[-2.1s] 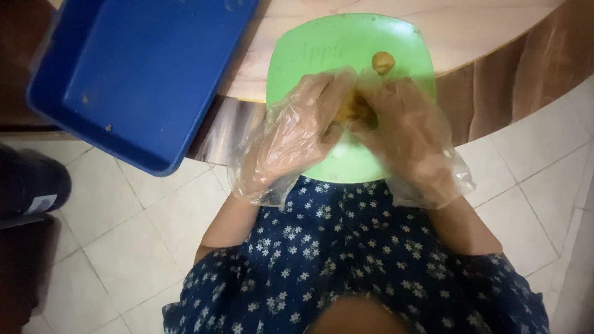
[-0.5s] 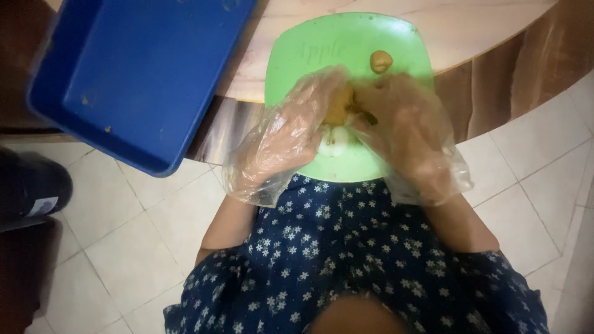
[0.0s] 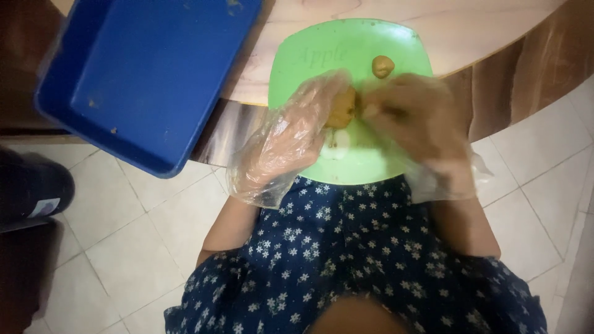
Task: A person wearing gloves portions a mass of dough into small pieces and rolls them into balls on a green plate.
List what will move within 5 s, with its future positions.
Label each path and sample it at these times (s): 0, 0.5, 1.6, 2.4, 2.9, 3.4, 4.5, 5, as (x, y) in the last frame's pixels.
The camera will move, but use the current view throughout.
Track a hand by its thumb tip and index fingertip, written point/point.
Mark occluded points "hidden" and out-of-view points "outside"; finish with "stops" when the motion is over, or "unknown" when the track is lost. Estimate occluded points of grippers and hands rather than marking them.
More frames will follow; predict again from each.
small dough ball: (373, 112) (383, 117) (377, 116) (373, 117) hidden hidden (386, 118) (412, 85)
left hand: (318, 120)/(341, 74) (320, 117)/(342, 73) (326, 113)/(341, 74) (320, 115)/(345, 70) (321, 115)/(344, 70) (313, 113)/(344, 73) (324, 116)/(344, 72) (319, 108)/(343, 72)
right hand: (368, 110)/(371, 118) (403, 99)/(390, 98) (401, 118)/(397, 118) (368, 110)/(367, 97) (373, 125)/(376, 132) (363, 124)/(360, 94) (408, 124)/(398, 133) (419, 75)/(416, 76)

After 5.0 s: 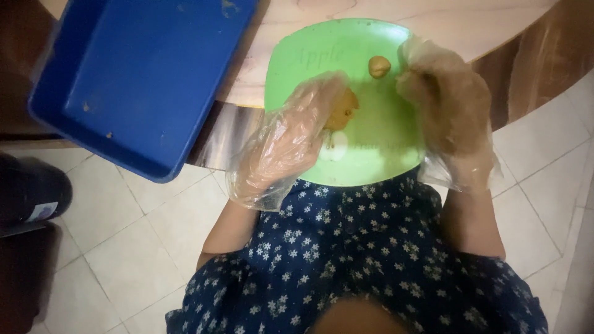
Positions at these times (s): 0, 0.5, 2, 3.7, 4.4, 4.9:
small dough ball: (407, 88) (391, 73) stops
left hand: (314, 111)/(337, 75) (317, 116)/(337, 78) (321, 116)/(336, 76) (336, 127)/(342, 78) (325, 117)/(335, 77) (326, 121)/(336, 76)
right hand: (413, 77)/(411, 78) (396, 45)/(400, 50) (390, 71)/(385, 82) (357, 119)/(351, 108) (377, 79)/(387, 88) (395, 67)/(385, 71)

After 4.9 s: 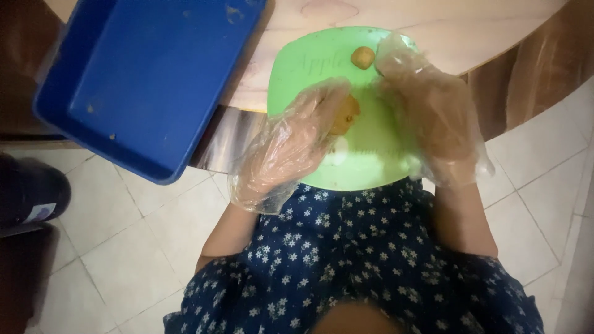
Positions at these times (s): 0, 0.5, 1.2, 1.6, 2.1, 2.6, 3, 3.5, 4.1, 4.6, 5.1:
blue plastic tray: (148, 70) (148, 70) (148, 70) (148, 70) (148, 70) (148, 70) (148, 70) (148, 70) (148, 70) (165, 52) (382, 19)
large lump of dough: (343, 115) (336, 119) (335, 114) (337, 113) (342, 114) (341, 113) (342, 114) (339, 114) (331, 123) (339, 118) (347, 114)
left hand: (330, 124)/(341, 80) (318, 120)/(330, 79) (349, 139)/(336, 78) (323, 123)/(340, 91) (348, 134)/(341, 86) (345, 136)/(339, 84) (346, 135)/(340, 84) (347, 133)/(338, 86) (323, 126)/(320, 120) (321, 131)/(318, 126) (319, 128)/(334, 107)
right hand: (398, 72)/(388, 75) (344, 122)/(330, 99) (360, 125)/(348, 105) (352, 109)/(350, 103) (374, 80)/(389, 84) (401, 82)/(404, 97) (392, 95)/(378, 84) (386, 91)/(387, 94) (350, 78)/(349, 84) (263, 19)/(272, 45) (476, 31)/(491, 74)

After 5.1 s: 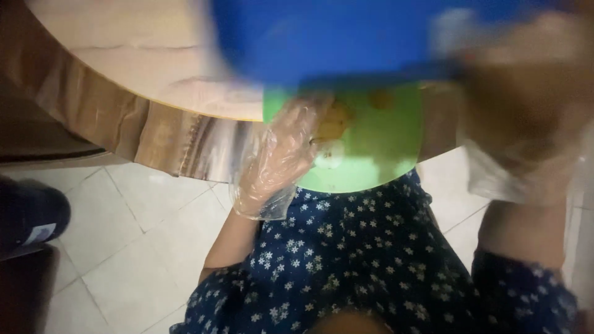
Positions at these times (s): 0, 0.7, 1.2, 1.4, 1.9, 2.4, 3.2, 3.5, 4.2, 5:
blue plastic tray: (357, 32) (484, 29) (472, 34) stops
left hand: (309, 137)/(322, 115) (309, 134)/(330, 92) (329, 131)/(324, 90) (330, 136)/(323, 91) (333, 140)/(322, 92) (333, 140)/(323, 92) (333, 140)/(324, 92) (334, 138)/(319, 97) (332, 141)/(324, 91) (331, 139)/(325, 91)
right hand: (446, 39)/(464, 77) (444, 47)/(458, 19) (369, 103)/(375, 122) (355, 95)/(362, 91) (365, 90)/(367, 90) (366, 102)/(363, 89) (370, 95)/(364, 87) (366, 107)/(372, 93) (364, 89)/(366, 93) (369, 86)/(371, 72)

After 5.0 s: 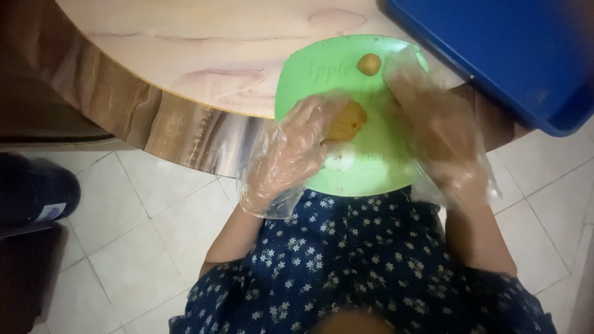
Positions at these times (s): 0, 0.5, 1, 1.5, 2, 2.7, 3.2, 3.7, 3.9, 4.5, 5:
left hand: (348, 145)/(344, 94) (347, 147)/(344, 94) (350, 145)/(344, 94) (351, 147)/(345, 95) (349, 143)/(345, 94) (352, 141)/(346, 92) (343, 143)/(346, 95) (350, 145)/(345, 93) (335, 131)/(341, 92) (347, 146)/(346, 92) (332, 144)/(343, 106)
right hand: (391, 92)/(394, 77) (395, 84)/(392, 84) (391, 93)/(399, 122) (401, 103)/(394, 83) (400, 87)/(398, 106) (399, 89)/(374, 61) (366, 85)/(363, 116) (404, 110)/(394, 97) (384, 94)/(386, 114) (415, 121)/(387, 105) (401, 81)/(388, 70)

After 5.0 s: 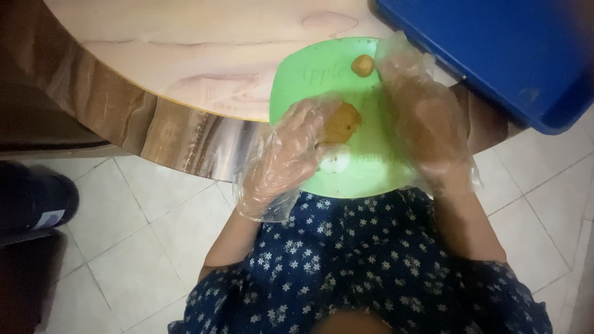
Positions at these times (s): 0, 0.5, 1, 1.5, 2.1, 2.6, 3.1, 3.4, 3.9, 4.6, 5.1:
large lump of dough: (341, 123) (340, 124) (339, 123) (337, 123) (334, 123) (336, 119) stops
left hand: (324, 146)/(334, 108) (339, 146)/(337, 96) (331, 135)/(335, 96) (335, 148)/(336, 95) (336, 141)/(335, 89) (323, 138)/(335, 107) (327, 133)/(330, 114) (326, 131)/(328, 119) (326, 133)/(334, 115) (330, 130)/(333, 109) (331, 128)/(333, 104)
right hand: (390, 82)/(377, 71) (383, 97)/(382, 110) (370, 78)/(361, 69) (373, 52)/(374, 28) (385, 89)/(381, 89) (349, 108)/(349, 104) (341, 123)/(345, 115) (345, 116)/(349, 113) (355, 123)/(355, 121) (348, 127)/(361, 121) (370, 125)/(360, 112)

